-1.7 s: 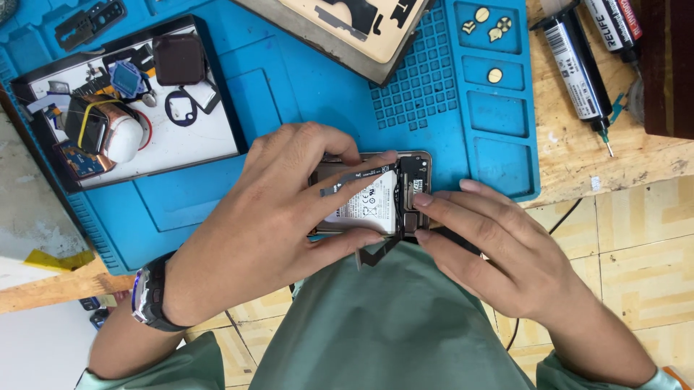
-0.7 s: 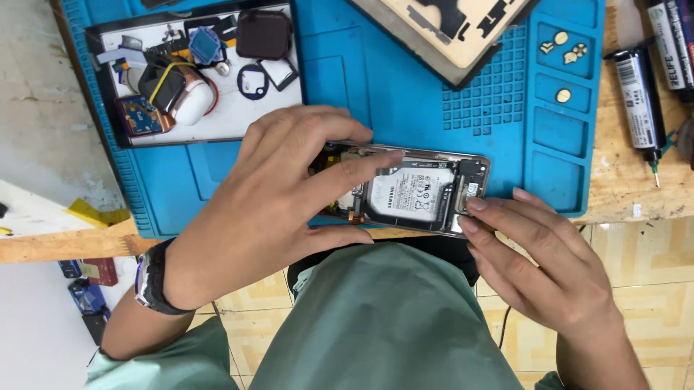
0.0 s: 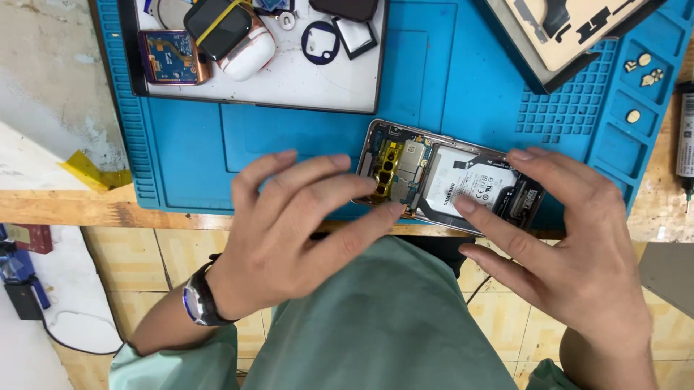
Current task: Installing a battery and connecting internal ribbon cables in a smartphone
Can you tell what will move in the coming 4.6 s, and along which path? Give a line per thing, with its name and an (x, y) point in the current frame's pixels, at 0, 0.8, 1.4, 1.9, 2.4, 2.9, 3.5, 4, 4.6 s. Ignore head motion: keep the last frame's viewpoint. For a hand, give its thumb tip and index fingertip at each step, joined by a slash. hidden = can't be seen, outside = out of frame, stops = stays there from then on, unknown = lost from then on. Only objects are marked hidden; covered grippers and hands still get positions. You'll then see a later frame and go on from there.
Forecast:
opened smartphone with exposed battery: (447, 182) (451, 177) (452, 174) (453, 176) (452, 174) (446, 184) (470, 186) (468, 225) (462, 251)
left hand: (387, 209)/(394, 203) (414, 221)/(395, 186) (417, 223)/(390, 185) (412, 221)/(392, 187) (415, 217)/(390, 183) (403, 225)/(379, 190) (404, 303)/(314, 181) (448, 321)/(405, 205) (441, 302)/(423, 240)
right hand: (467, 245)/(467, 197) (523, 219)/(525, 208) (519, 211)/(513, 205) (512, 232)/(515, 210) (468, 258)/(466, 200) (465, 244)/(519, 166) (443, 264)/(540, 147) (470, 322)/(542, 229) (487, 281)/(513, 242)

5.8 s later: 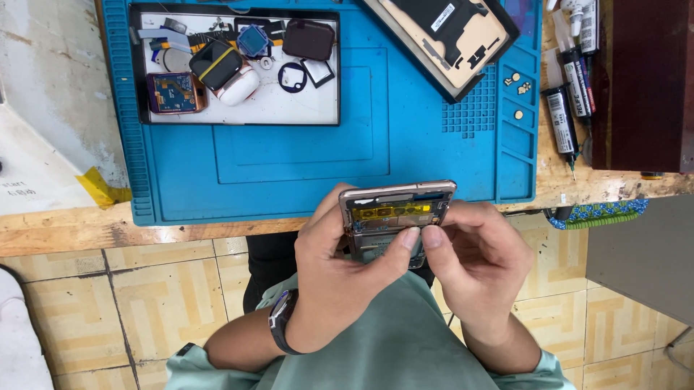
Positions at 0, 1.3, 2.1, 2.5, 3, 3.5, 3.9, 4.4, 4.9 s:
opened smartphone with exposed battery: (395, 225) (393, 215) (393, 220) (396, 222) (396, 223) (424, 208) (416, 205) stops
left hand: (412, 230)/(397, 213) (409, 216)/(396, 192) (409, 219)/(402, 193) (412, 224)/(403, 193) (415, 223)/(407, 196) (399, 238)/(394, 187) (395, 233)/(390, 199) (395, 232)/(393, 200) (390, 216)/(394, 195)
right hand: (429, 232)/(435, 215) (424, 211)/(434, 219) (430, 233)/(432, 211) (432, 235)/(435, 215) (431, 233)/(432, 215) (463, 207)/(469, 191) (421, 209)/(442, 182) (407, 206)/(425, 181) (411, 202)/(427, 176)

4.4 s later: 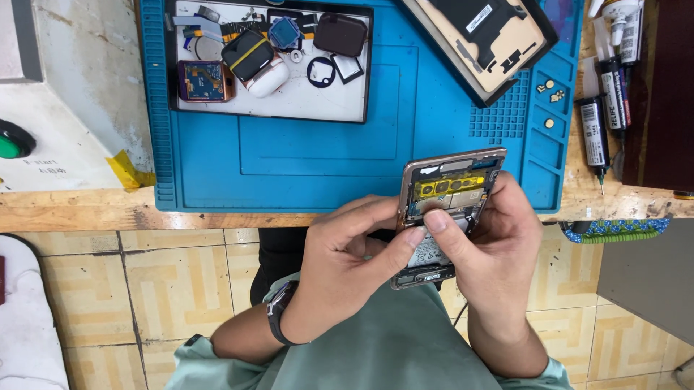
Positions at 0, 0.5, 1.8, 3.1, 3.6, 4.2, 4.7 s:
opened smartphone with exposed battery: (442, 214) (443, 214) (448, 219) (405, 175) (406, 141) (427, 160) (430, 166)
left hand: (419, 237)/(419, 204) (414, 220)/(420, 199) (420, 229)/(419, 211) (386, 171)/(386, 164) (385, 141)/(382, 134) (400, 159)/(390, 163) (402, 174)/(403, 154)
right hand: (432, 211)/(452, 187) (436, 207)/(454, 181) (446, 223)/(464, 196) (399, 174)/(416, 157) (397, 139)/(413, 118) (432, 165)/(444, 131) (417, 171)/(445, 145)

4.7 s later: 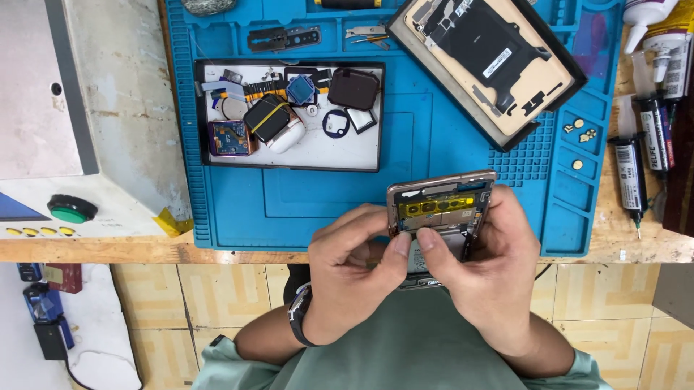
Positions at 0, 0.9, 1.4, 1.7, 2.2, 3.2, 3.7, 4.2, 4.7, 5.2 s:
left hand: (406, 237)/(408, 217) (406, 241)/(407, 221) (411, 242)/(413, 226) (409, 241)/(412, 229) (409, 242)/(407, 234) (411, 246)/(409, 234) (417, 244)/(410, 238) (414, 226)/(406, 225) (411, 223)/(401, 224) (409, 243)/(405, 229)
right hand: (422, 231)/(452, 204) (424, 241)/(450, 209) (429, 241)/(457, 215) (426, 239)/(449, 208) (423, 242)/(447, 212) (428, 244)/(447, 209) (426, 244)/(446, 208) (432, 233)/(443, 193) (436, 235)/(445, 196) (450, 242)/(456, 214)

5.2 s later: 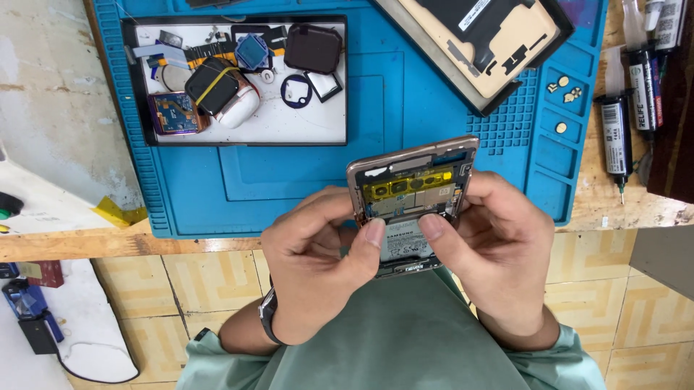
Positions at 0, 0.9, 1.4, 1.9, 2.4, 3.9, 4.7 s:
opened smartphone with exposed battery: (409, 209) (427, 239) (405, 221) (413, 198) (435, 169) (435, 151) (433, 154)
left hand: (378, 223)/(375, 207) (383, 260)/(379, 239) (385, 237)/(368, 231) (395, 236)/(385, 206) outside (382, 190)/(374, 167) (378, 183)/(370, 171)
right hand: (424, 219)/(432, 187) (433, 254)/(445, 230) (425, 235)/(437, 200) (386, 261)/(446, 124) (470, 212)/(422, 115) (410, 210)/(419, 195) (410, 211)/(420, 205)

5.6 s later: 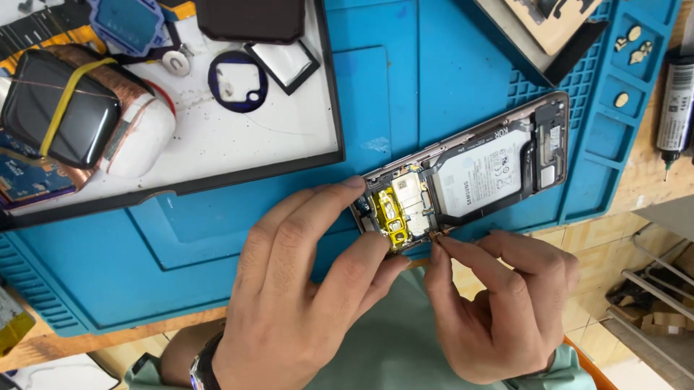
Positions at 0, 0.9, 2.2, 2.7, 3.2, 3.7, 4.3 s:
opened smartphone with exposed battery: (461, 175) (473, 171) (481, 177) (482, 179) (483, 179) (489, 183) (483, 185)
left hand: (405, 255)/(377, 238) (425, 260)/(391, 237) (407, 263)/(397, 236) (405, 258)/(402, 236) (410, 260)/(416, 229) (430, 259)/(436, 223) (418, 245)/(423, 231)
right hand: (438, 237)/(455, 237) (442, 244)/(461, 237) (454, 237)/(469, 241) (455, 242)/(467, 239) (449, 240)/(464, 242) (448, 245)/(467, 246) (457, 241)/(470, 246)

